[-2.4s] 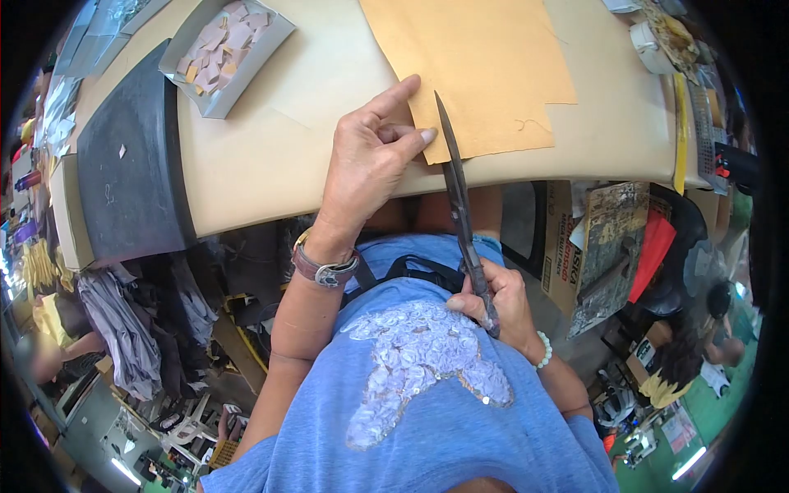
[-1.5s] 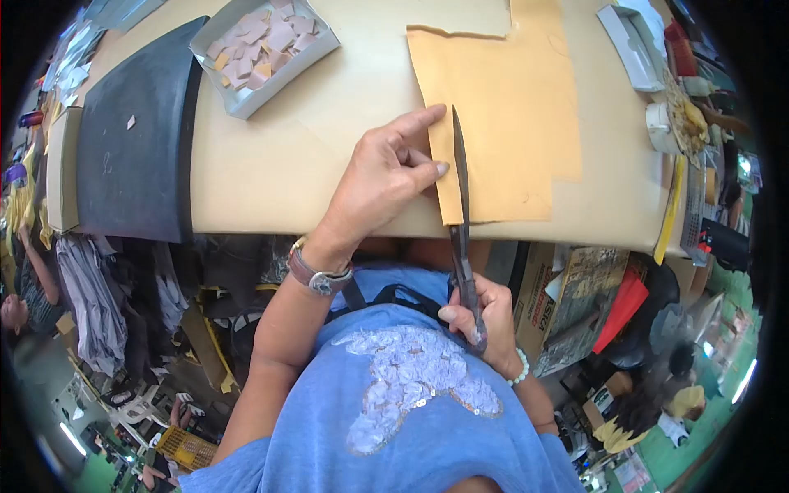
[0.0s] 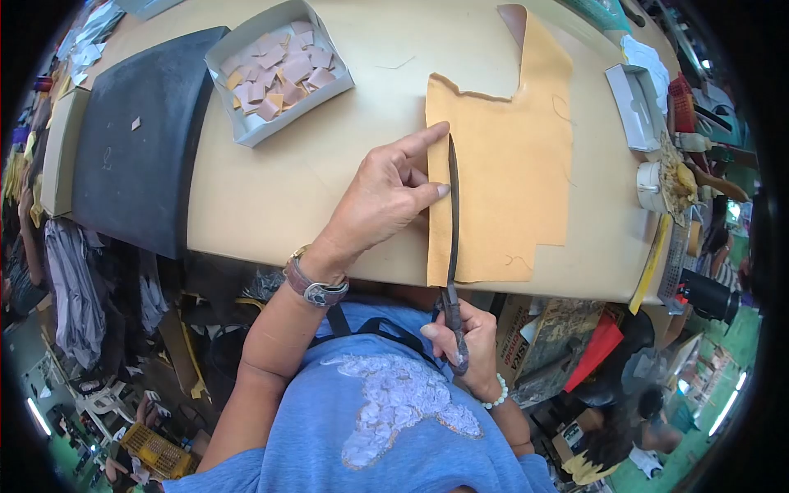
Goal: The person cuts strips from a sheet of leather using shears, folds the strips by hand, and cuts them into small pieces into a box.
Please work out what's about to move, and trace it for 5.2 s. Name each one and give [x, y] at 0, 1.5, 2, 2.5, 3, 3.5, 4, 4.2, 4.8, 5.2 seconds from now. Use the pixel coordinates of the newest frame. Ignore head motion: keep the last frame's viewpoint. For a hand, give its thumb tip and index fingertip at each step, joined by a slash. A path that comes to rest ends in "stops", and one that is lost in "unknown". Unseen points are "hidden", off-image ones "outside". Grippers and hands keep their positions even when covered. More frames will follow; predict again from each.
large black shears: [451, 265] [445, 238] [453, 218] [480, 215] [539, 193] stops
yellow leather sheet: [505, 173] [506, 176] [514, 174] [510, 150] stops
yellow and pink leather strip: hidden hidden hidden [425, 207] [443, 238] [514, 262] [490, 239] [422, 222] [391, 219] [392, 218]
left hand: [443, 193]/[436, 136] [443, 147]/[433, 105] [454, 165]/[442, 109] [434, 178]/[433, 127] [459, 226]/[472, 202] [461, 291]/[471, 256] [413, 214]/[423, 202] [405, 211]/[412, 204] [383, 209]/[400, 210] [381, 208]/[399, 212]
right hand: [417, 327]/[437, 335] [415, 314]/[435, 322] [418, 295]/[442, 310] [459, 294]/[470, 299] [517, 252]/[543, 232] [600, 231]/[592, 237] [560, 256]/[567, 268] [430, 236]/[438, 229] [404, 218]/[415, 198] [405, 217]/[418, 196]

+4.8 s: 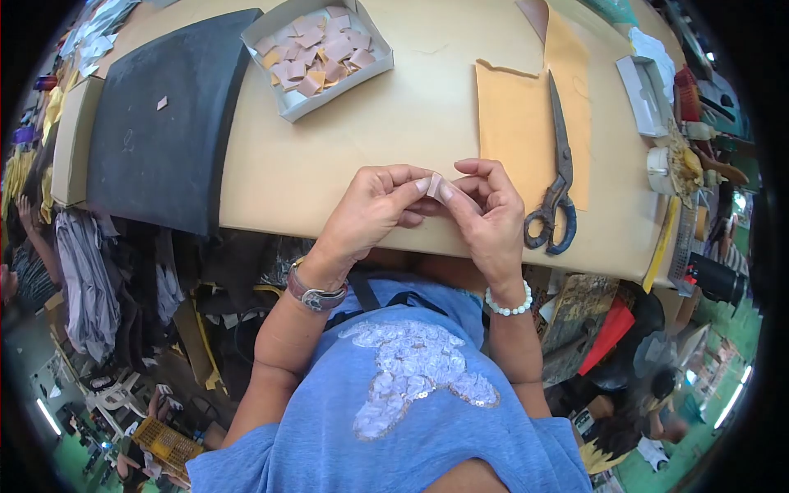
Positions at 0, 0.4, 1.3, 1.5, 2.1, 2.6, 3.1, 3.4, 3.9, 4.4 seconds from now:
large black shears: [562, 166] [562, 166] [562, 166] [562, 166] [562, 166] [563, 164] [566, 179] [443, 231] [419, 229] [427, 224]
white box of leather pieces: [317, 53] [317, 53] [317, 53] [317, 53] [317, 53] [320, 50] [357, 120] stops
yellow and pink leather strip: [435, 189] [436, 188] [465, 196] [470, 205] [463, 241] [365, 101] [350, 157] [326, 138] [326, 145] [327, 126]
left hand: [430, 178]/[443, 181] [428, 177]/[442, 183] [431, 172]/[438, 168] [426, 169]/[434, 161] [439, 250]/[472, 198] [358, 112]/[360, 99] [370, 130]/[387, 128] [339, 95]/[366, 104] [338, 117]/[358, 135] [340, 101]/[355, 119]
right hand: [447, 188]/[456, 170] [449, 187]/[459, 168] [479, 222]/[494, 212] [498, 243]/[512, 237] [477, 254]/[489, 222] [548, 229]/[563, 213] [526, 252]/[539, 236] [481, 338]/[466, 313] [497, 330]/[452, 312] [431, 329]/[439, 312]

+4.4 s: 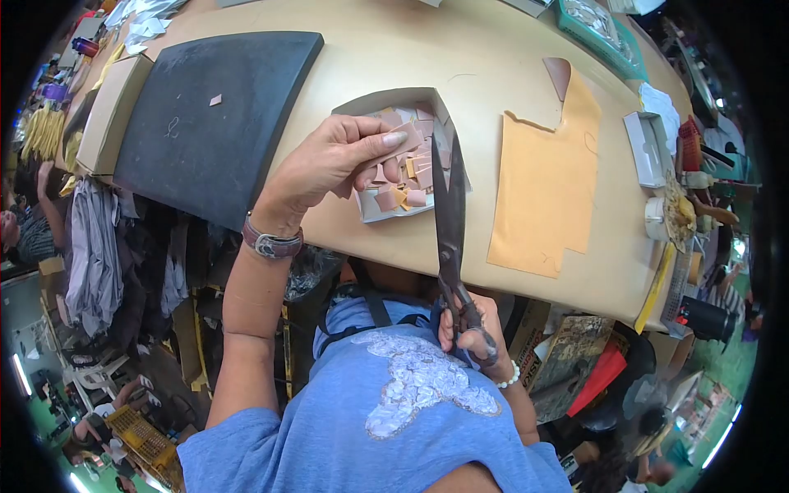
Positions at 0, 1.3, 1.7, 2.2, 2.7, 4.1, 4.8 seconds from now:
large black shears: [449, 250] [432, 237] [427, 247] [427, 261] [428, 258] [421, 258] [414, 266]
yellow and pink leather strip: [382, 154] [382, 178] [383, 178] [375, 171] [385, 178] [384, 187] [379, 190]
left hand: [398, 136]/[404, 152] [393, 160]/[400, 162] [387, 161]/[394, 164] [385, 153]/[393, 151] [385, 168]/[392, 170] [389, 174]/[396, 177] [385, 186]/[385, 174]
right hand: [447, 339]/[451, 328] [410, 328]/[450, 315] [408, 317]/[444, 320] [407, 340]/[441, 327] [406, 339]/[443, 326] [404, 319]/[436, 327] [394, 348]/[430, 335]

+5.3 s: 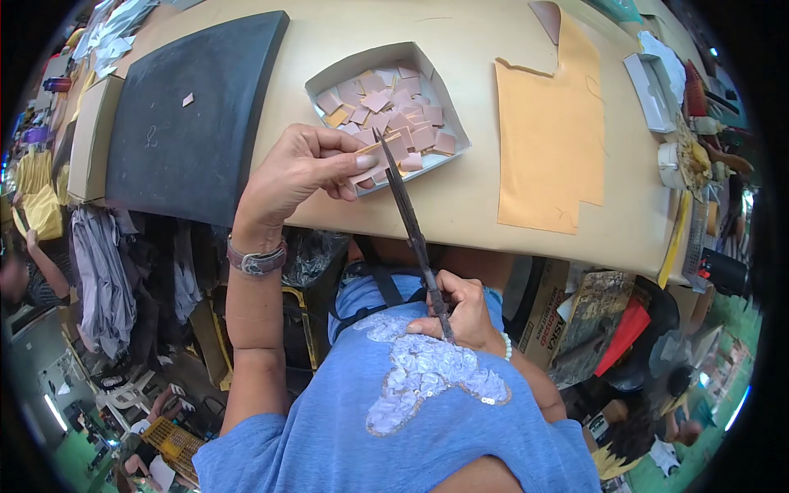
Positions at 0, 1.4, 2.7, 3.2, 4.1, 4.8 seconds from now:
yellow and pink leather strip: [369, 161] [379, 162] [370, 149] [373, 153] [367, 144] [365, 152]
left hand: [372, 156]/[369, 162] [385, 157]/[381, 165] [357, 149]/[353, 127] [371, 171]/[366, 155] [350, 143]/[352, 141] [351, 154]/[353, 146]

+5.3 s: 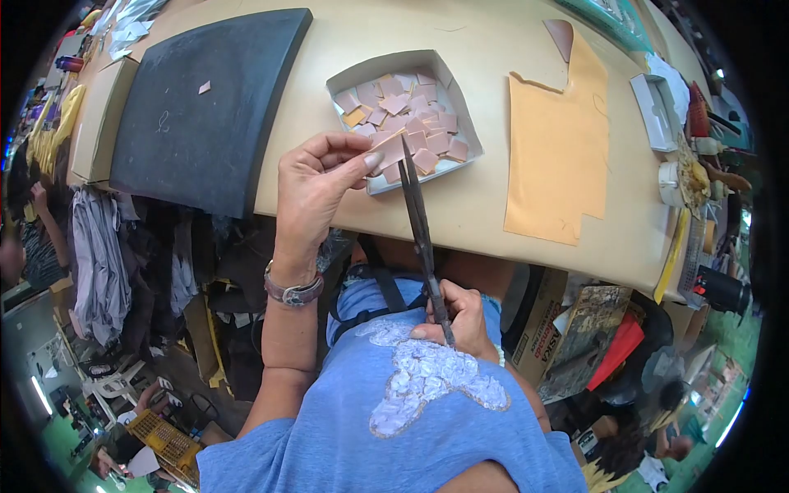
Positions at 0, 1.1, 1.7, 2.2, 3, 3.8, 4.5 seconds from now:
large black shears: [423, 244] [416, 232] [414, 226] [557, 238] [517, 342] [516, 280] [513, 266]
yellow leather sheet: [558, 143] [558, 143] [558, 143] [558, 143] [577, 156] [563, 159] [565, 156]
left hand: [372, 154]/[367, 143] [388, 150]/[366, 123] [386, 129]/[367, 106] [420, 144]/[423, 130] [534, 186]/[526, 170] [521, 205]/[518, 171] [524, 203]/[520, 164]
right hand: [404, 334]/[441, 316] [397, 318]/[435, 305] [405, 293]/[433, 292] [498, 280]/[512, 296] [501, 387]/[508, 389] [486, 348]/[502, 341] [479, 337]/[493, 324]

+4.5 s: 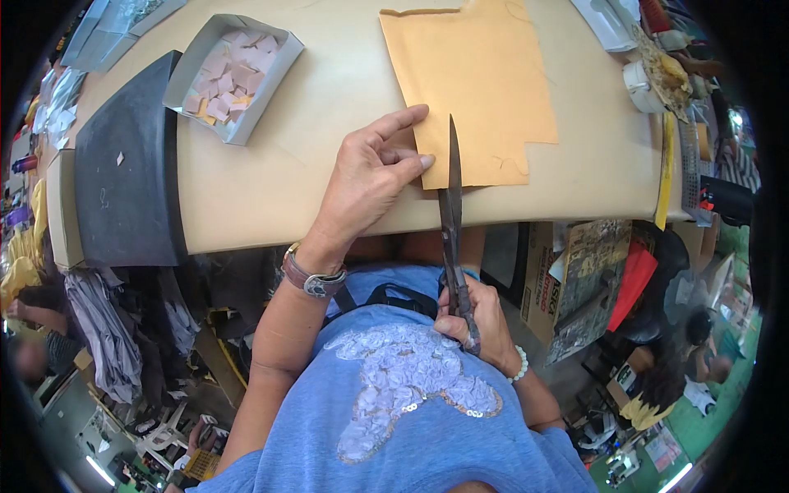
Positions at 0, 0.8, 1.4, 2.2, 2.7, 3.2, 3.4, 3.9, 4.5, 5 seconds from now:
large black shears: [452, 234] [450, 232] [450, 233] [452, 209] [452, 206] [448, 197] [450, 176] [449, 175] [447, 168] [448, 167]
left hand: [431, 159]/[420, 114] [433, 160]/[420, 115] [432, 157]/[419, 112] [425, 141]/[414, 90] [427, 138]/[415, 89] [418, 92]/[406, 53] [422, 102]/[409, 59] [423, 100]/[407, 58] [416, 83]/[401, 44] [413, 85]/[398, 44]
right hand: [424, 327]/[447, 305] [422, 329]/[450, 307] [424, 320]/[452, 314] [426, 292]/[453, 290] [427, 280]/[451, 289] [426, 282]/[455, 283] [428, 260]/[454, 262] [429, 251]/[453, 259] [426, 250]/[453, 254] [429, 242]/[453, 253]

